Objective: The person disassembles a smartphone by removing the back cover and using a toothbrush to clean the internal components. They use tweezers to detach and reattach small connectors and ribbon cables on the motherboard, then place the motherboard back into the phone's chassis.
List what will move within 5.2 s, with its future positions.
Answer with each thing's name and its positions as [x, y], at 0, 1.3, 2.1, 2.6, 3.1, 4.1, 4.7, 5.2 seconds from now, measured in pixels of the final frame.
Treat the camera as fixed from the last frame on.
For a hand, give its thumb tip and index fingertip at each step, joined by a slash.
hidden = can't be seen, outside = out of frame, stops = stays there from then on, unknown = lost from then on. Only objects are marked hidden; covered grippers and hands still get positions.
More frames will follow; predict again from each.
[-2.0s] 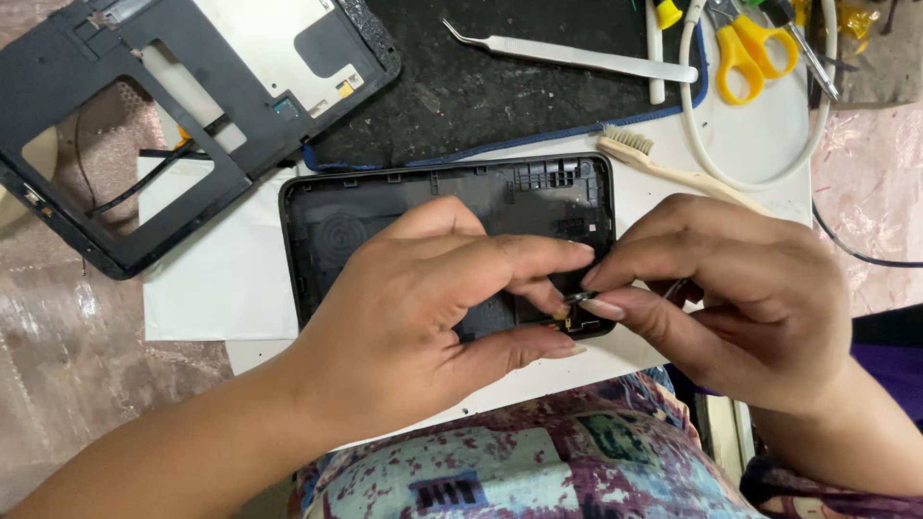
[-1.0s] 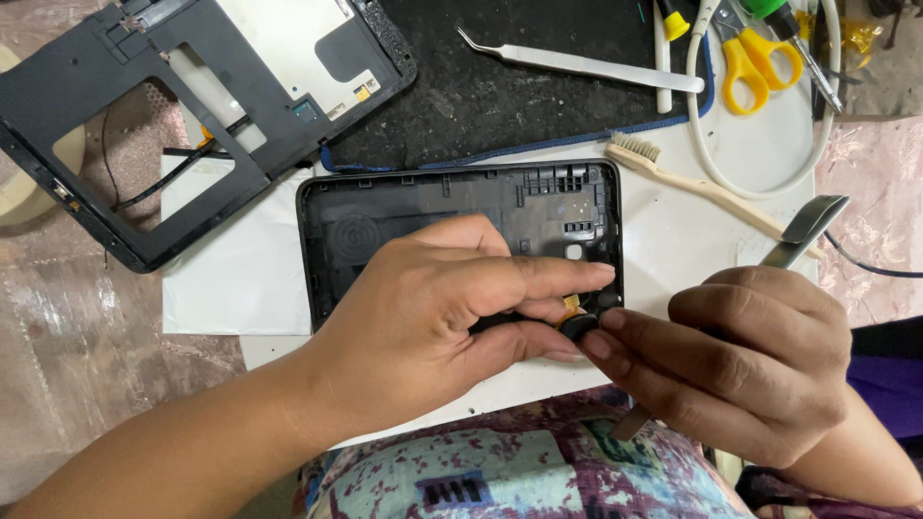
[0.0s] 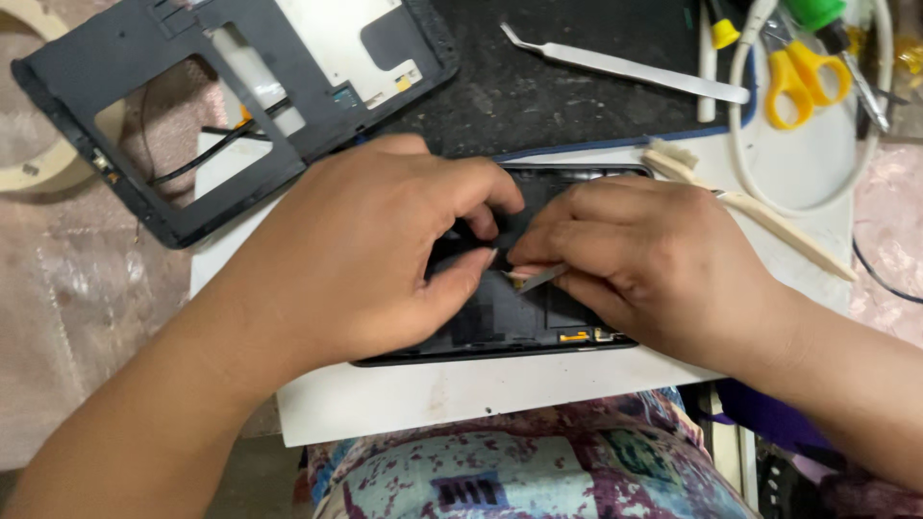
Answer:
silver utility knife: [627, 235] [708, 197] [720, 212] [703, 219] [694, 216] [680, 209] [684, 209] [674, 209]
left hand: [490, 264]/[503, 223] [484, 311]/[489, 282] [495, 325]/[497, 289] [489, 331]/[498, 288] [500, 319]/[494, 286] [500, 315]/[491, 286] [496, 318]/[491, 284] [500, 311]/[492, 286]
right hand: [541, 285]/[530, 261] [561, 289]/[555, 272] [559, 287]/[544, 267] [558, 287]/[544, 268] [563, 286]/[546, 264] [550, 280]/[552, 273] [555, 279]/[539, 264] [554, 279]/[554, 273]

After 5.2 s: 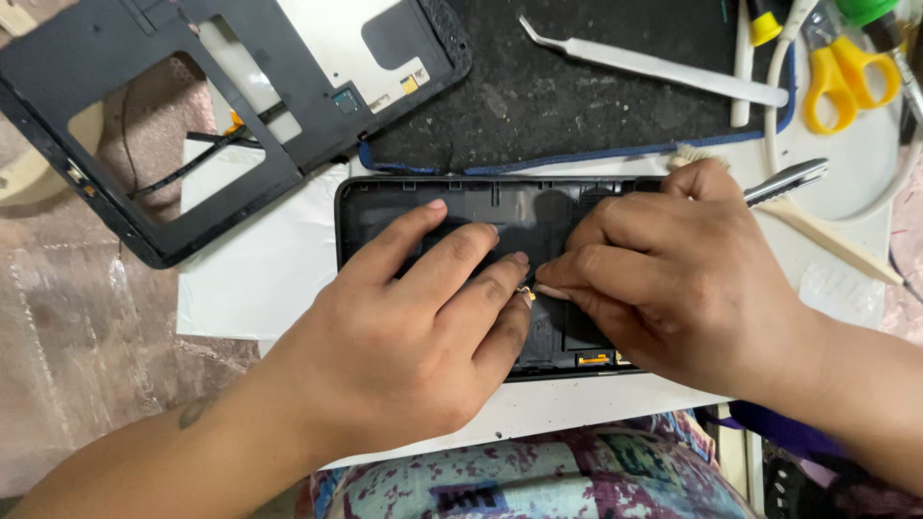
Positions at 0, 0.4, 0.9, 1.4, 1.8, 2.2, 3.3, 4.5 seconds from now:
silver utility knife: [692, 216] [787, 162] [726, 133] stops
curved metal tweezers: [658, 69] [658, 69] [671, 56] [653, 335] [645, 329] stops
left hand: [510, 328]/[501, 300] [494, 341]/[505, 305] [491, 349]/[514, 308] [502, 340]/[505, 300] stops
right hand: [565, 291]/[567, 286] [686, 194]/[633, 159] [659, 60]/[638, 27] [645, 351]/[570, 302] [634, 339]/[566, 297] [636, 342]/[567, 299] [613, 355]/[559, 299] [617, 359]/[561, 306]

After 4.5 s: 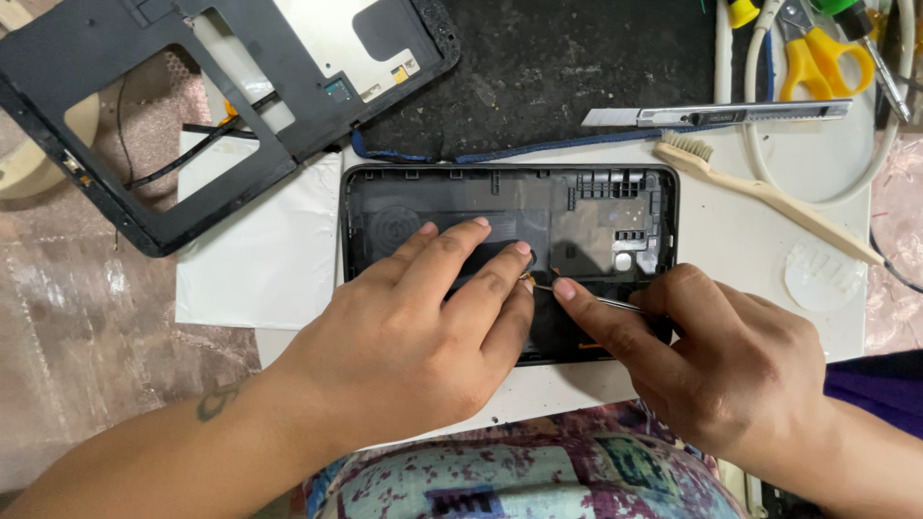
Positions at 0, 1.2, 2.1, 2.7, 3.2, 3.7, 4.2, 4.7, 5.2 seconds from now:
small round vibration motor with gold flex tab: [526, 270] [526, 270] [526, 272] [552, 274] stops
curved metal tweezers: [642, 310] [641, 305] [639, 308] [658, 275] [609, 104] [586, 94] [708, 115] [922, 165] [784, 235]
teal motherboard on black backing plate: [339, 48] [339, 48] [339, 48] [339, 48] [403, 95] [367, 98] [333, 92] [477, 349] [509, 314]
dark gray plastic frame with cutout: [144, 120] [144, 120] [144, 120] [144, 120] [169, 139] [119, 155] [120, 172] [123, 201] [123, 201]
left hand: [507, 323]/[505, 284] [504, 325]/[506, 286] [503, 326]/[501, 287] [497, 301]/[506, 275] [432, 217]/outside [435, 229]/outside [412, 221]/outside unknown
right hand: [620, 340]/[564, 288] [610, 338]/[561, 282] [595, 358]/[565, 291] [629, 289]/[630, 223] [530, 115]/[528, 28] [512, 123]/[475, 89] [603, 146]/[597, 44] [783, 157]/[830, 49] [678, 229]/[670, 156]

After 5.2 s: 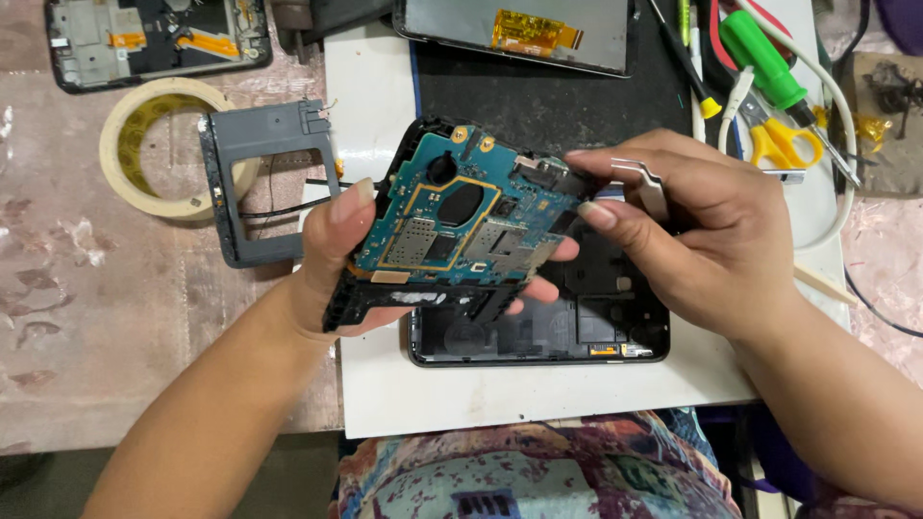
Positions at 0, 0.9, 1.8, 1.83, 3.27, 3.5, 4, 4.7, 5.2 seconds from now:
curved metal tweezers: [663, 209] [665, 192] [723, 167] [721, 168] [658, 248] [642, 268] [641, 261] [668, 273] [701, 224]
teal motherboard on black backing plate: [459, 223] [463, 164] [443, 169] [442, 169] [451, 167] [450, 167] [450, 173] [463, 174] [490, 206]
left hand: [340, 190]/[537, 181] [406, 161]/[418, 129] [393, 153]/[399, 126] [393, 153]/[399, 126] [406, 149]/[415, 124] [410, 151]/[416, 132] [409, 156]/[415, 133] [429, 186]/[428, 147] [459, 225]/[450, 189]
right hand: [594, 211]/[582, 163] [596, 218]/[607, 189] [645, 175]/[649, 154] [644, 174]/[648, 153] [655, 270]/[598, 251] [648, 291]/[584, 272] [639, 275]/[593, 250] [671, 290]/[615, 280] [690, 249]/[647, 238]

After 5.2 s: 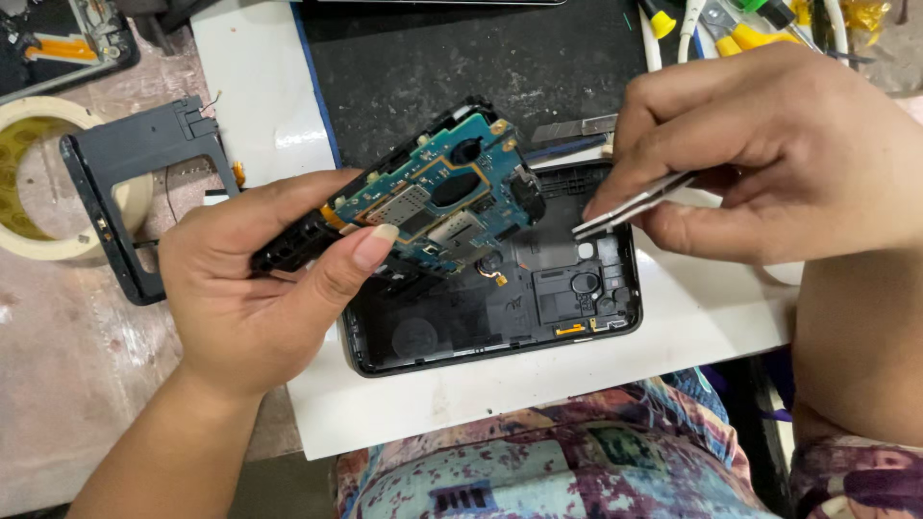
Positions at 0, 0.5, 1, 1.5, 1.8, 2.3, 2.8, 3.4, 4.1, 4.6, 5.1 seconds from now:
curved metal tweezers: [671, 185] [696, 59] [683, 81] [651, 87] [642, 76] [672, 122] [612, 156] [617, 129] [529, 198] [528, 187] [563, 240]
teal motherboard on black backing plate: [418, 206] [446, 254] [523, 278] [519, 262] [487, 240] [409, 183] [457, 238] [456, 259] [430, 297] [432, 306] [438, 311]
left hand: [378, 240]/[363, 197] [423, 291]/[419, 236] [526, 366]/[547, 331] [520, 345]/[543, 321] [462, 323]/[472, 299] [360, 221]/[346, 177] [423, 243]/[427, 198] [414, 234]/[416, 159] [450, 405]/[417, 190] [439, 419]/[433, 238] [448, 431]/[427, 273]
right hand: [661, 216]/[611, 210] [634, 92]/[622, 75] [630, 109]/[618, 92] [627, 125]/[595, 98] [628, 121]/[602, 95] [597, 148]/[592, 78] [536, 207]/[535, 149] [572, 160]/[551, 161] [483, 243]/[478, 211] [543, 193]/[512, 178] [538, 269]/[506, 245]

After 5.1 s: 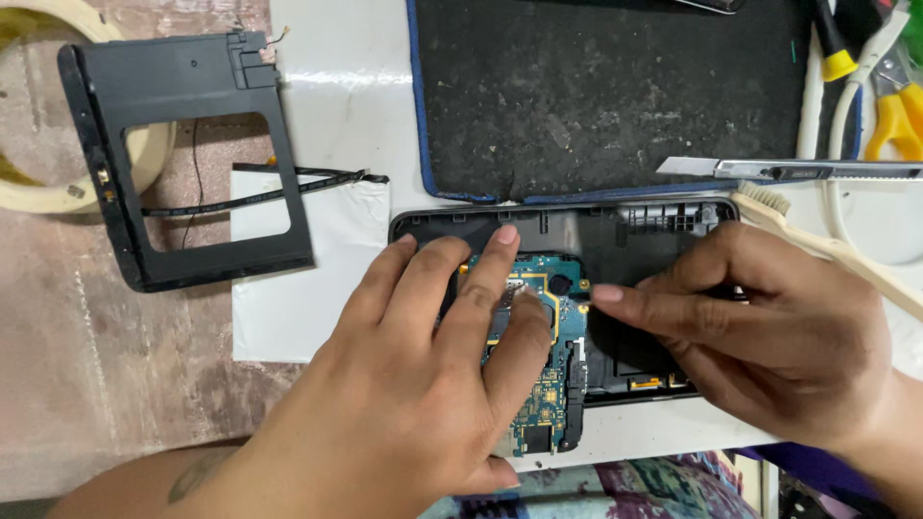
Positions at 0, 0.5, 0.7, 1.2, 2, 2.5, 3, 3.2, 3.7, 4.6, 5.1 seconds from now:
curved metal tweezers: [692, 300] [656, 292] [656, 290] [658, 294] [658, 293] [662, 295] [655, 294] stops
left hand: [508, 488]/[520, 312] [515, 486]/[526, 309] [514, 487]/[525, 304] [510, 487]/[525, 303] [520, 470]/[529, 301] [516, 484]/[533, 311] stops
right hand: [640, 318]/[617, 289] [623, 304]/[586, 279] [621, 306]/[585, 278] [631, 306]/[582, 281] [623, 314]/[579, 282] [634, 307]/[583, 283] [638, 315]/[581, 285] [641, 313]/[582, 281] stops

